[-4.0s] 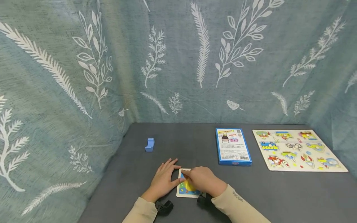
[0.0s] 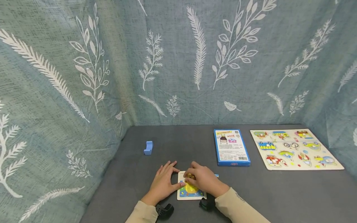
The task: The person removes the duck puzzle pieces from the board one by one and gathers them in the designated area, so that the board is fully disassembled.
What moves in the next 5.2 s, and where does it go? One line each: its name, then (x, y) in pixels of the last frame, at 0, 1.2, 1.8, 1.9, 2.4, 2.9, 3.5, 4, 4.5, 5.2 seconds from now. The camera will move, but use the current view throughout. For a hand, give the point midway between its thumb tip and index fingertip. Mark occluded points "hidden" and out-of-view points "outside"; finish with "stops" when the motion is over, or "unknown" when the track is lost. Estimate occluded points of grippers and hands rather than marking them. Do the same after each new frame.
duck head puzzle piece: (190, 176) (231, 178) stops
blue, green and pink corner puzzle piece: (199, 176) (199, 176) (199, 176) (198, 176) (198, 176) (198, 177) (208, 171) (248, 176) stops
right hand: (178, 177) (220, 177) (187, 176) (186, 176) (188, 175) (188, 175) (196, 171) (234, 175) (227, 172) (177, 181)

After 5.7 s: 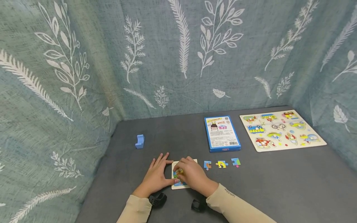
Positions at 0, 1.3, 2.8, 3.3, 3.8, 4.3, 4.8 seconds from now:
duck chest puzzle piece: (179, 172) (208, 181) hidden hidden (206, 181) stops
yellow duck body puzzle piece: (185, 174) (185, 174) (185, 172) (185, 168) (220, 169) (220, 181) (220, 179)
right hand: (168, 172) (198, 180) (176, 170) (175, 165) (208, 167) (211, 180) (213, 179)

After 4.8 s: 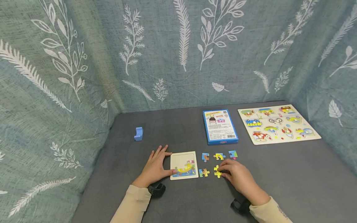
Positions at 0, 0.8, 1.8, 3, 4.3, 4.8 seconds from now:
yellow and pink duck tail puzzle piece: (190, 164) (191, 164) (192, 158) (234, 170) stops
right hand: (211, 171) (185, 161) (185, 157) (221, 165) (166, 172) (166, 171)

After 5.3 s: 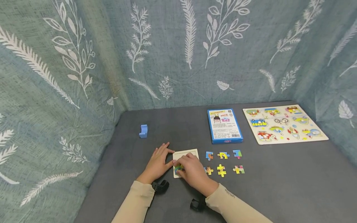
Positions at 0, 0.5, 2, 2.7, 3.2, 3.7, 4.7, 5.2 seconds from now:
blue and green corner puzzle piece: (178, 167) (178, 160) (207, 185) hidden hidden (208, 185) stops
yellow and blue duck belly puzzle piece: (186, 170) (186, 170) (186, 170) (184, 170) (184, 169) (209, 162) (227, 186) (225, 186)
right hand: (169, 166) (172, 156) (192, 180) (175, 171) (175, 169) (194, 163) (213, 186) (212, 186)

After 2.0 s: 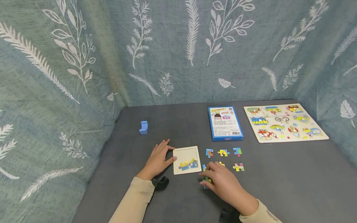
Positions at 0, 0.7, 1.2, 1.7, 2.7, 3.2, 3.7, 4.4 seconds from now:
yellow and blue duck belly puzzle piece: (185, 166) (184, 167) (184, 166) (209, 160) (226, 183) (225, 183) (221, 183) hidden
right hand: (192, 177) (175, 168) (175, 166) (194, 160) (213, 184) (211, 183) (208, 182) (184, 166)

